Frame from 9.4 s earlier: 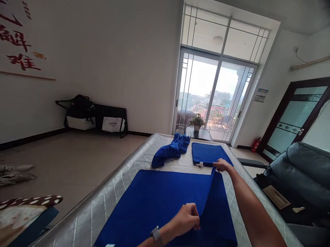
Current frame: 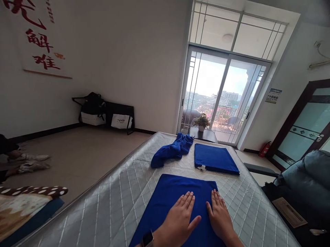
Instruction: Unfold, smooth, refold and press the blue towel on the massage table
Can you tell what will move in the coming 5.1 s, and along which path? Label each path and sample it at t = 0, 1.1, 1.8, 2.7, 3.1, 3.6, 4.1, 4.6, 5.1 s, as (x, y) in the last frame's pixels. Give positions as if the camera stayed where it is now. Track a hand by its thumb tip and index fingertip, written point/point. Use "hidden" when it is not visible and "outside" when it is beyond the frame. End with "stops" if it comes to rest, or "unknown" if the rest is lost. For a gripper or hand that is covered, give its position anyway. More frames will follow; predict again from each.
blue towel: (180, 210) (183, 206) (185, 207) (188, 213) (185, 215) (184, 216) (185, 214) (186, 209) (187, 212)
left hand: (198, 218)/(196, 197) (166, 194)/(161, 181) (165, 192)/(161, 181) (200, 191)/(195, 179) (172, 185)/(167, 174) (172, 185)/(168, 174) (172, 186)/(167, 175) (219, 198)/(216, 186) (194, 192)/(191, 179)
right hand: (208, 204)/(211, 193) (208, 196)/(212, 187) (208, 191)/(212, 182) (209, 191)/(212, 183) (209, 191)/(211, 183) (209, 191)/(212, 182) (209, 191)/(212, 182) (211, 195)/(210, 183) (209, 191)/(211, 183)

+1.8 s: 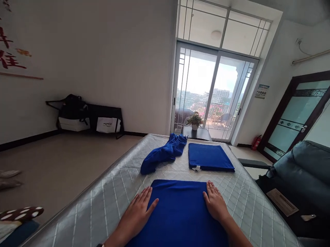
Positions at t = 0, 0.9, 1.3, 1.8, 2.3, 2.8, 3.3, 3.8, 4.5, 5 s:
blue towel: (179, 213) (183, 220) (180, 222) (179, 223) (181, 221) (181, 216) (182, 218) stops
left hand: (157, 200)/(152, 188) (195, 194)/(190, 182) (165, 191)/(160, 179) (165, 191)/(160, 179) (165, 192)/(159, 180) (215, 199)/(212, 186) (189, 195)/(186, 182) (166, 193)/(163, 180) (167, 192)/(163, 180) (204, 206)/(200, 191)

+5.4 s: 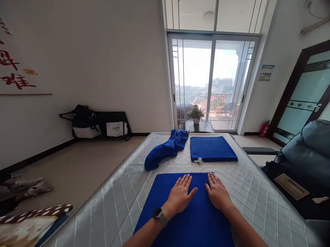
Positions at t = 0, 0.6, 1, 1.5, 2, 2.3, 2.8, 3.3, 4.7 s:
blue towel: (184, 209) (183, 210) (183, 209) (185, 208) (182, 207) (183, 207) (184, 207) (183, 207) (183, 202)
left hand: (196, 190)/(193, 177) (168, 186)/(164, 175) (168, 186)/(164, 175) (169, 186)/(164, 175) (213, 187)/(211, 177) (200, 186)/(197, 175) (163, 182)/(161, 173) (156, 176)/(159, 174) (158, 172)/(158, 172)
right hand: (205, 184)/(209, 174) (205, 184)/(208, 174) (205, 184)/(209, 174) (206, 184)/(209, 174) (209, 187)/(208, 176) (207, 184)/(209, 175) (206, 185)/(210, 175) (211, 180)/(211, 173) (210, 180)/(211, 170)

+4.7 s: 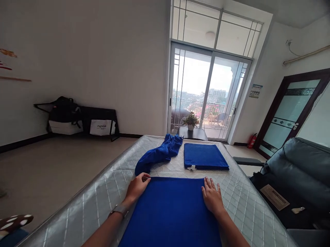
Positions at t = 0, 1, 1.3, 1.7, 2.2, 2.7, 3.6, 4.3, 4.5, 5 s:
blue towel: (174, 211) (177, 196) (177, 196) (178, 205) (175, 211) (174, 213) (173, 216) (174, 217) (174, 217) (175, 213)
left hand: (150, 178)/(150, 178) (195, 189)/(196, 184) (196, 191)/(192, 180) (161, 190)/(160, 181) (162, 188)/(155, 177) (187, 198)/(185, 184) (160, 189)/(153, 179) (159, 190)/(153, 179) (159, 191)/(153, 179) (179, 201)/(177, 186)
right hand: (203, 188)/(204, 179) (200, 191)/(201, 181) (201, 191)/(202, 181) (200, 190)/(201, 180) (197, 191)/(200, 181) (198, 191)/(200, 181) (198, 191)/(201, 181) (197, 197)/(202, 186) (197, 200)/(202, 189) (198, 200)/(202, 189)

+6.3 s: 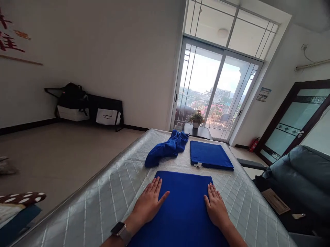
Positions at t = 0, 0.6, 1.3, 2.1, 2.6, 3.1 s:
left hand: (167, 194)/(162, 180) (167, 194)/(161, 180) (207, 220)/(208, 199) (162, 213)/(159, 192) (160, 212)/(158, 191) (215, 238)/(217, 211)
right hand: (205, 196)/(208, 186) (205, 207)/(208, 195) (206, 209)/(208, 195) (205, 207)/(209, 195) (207, 226)/(211, 210) (209, 229)/(209, 212)

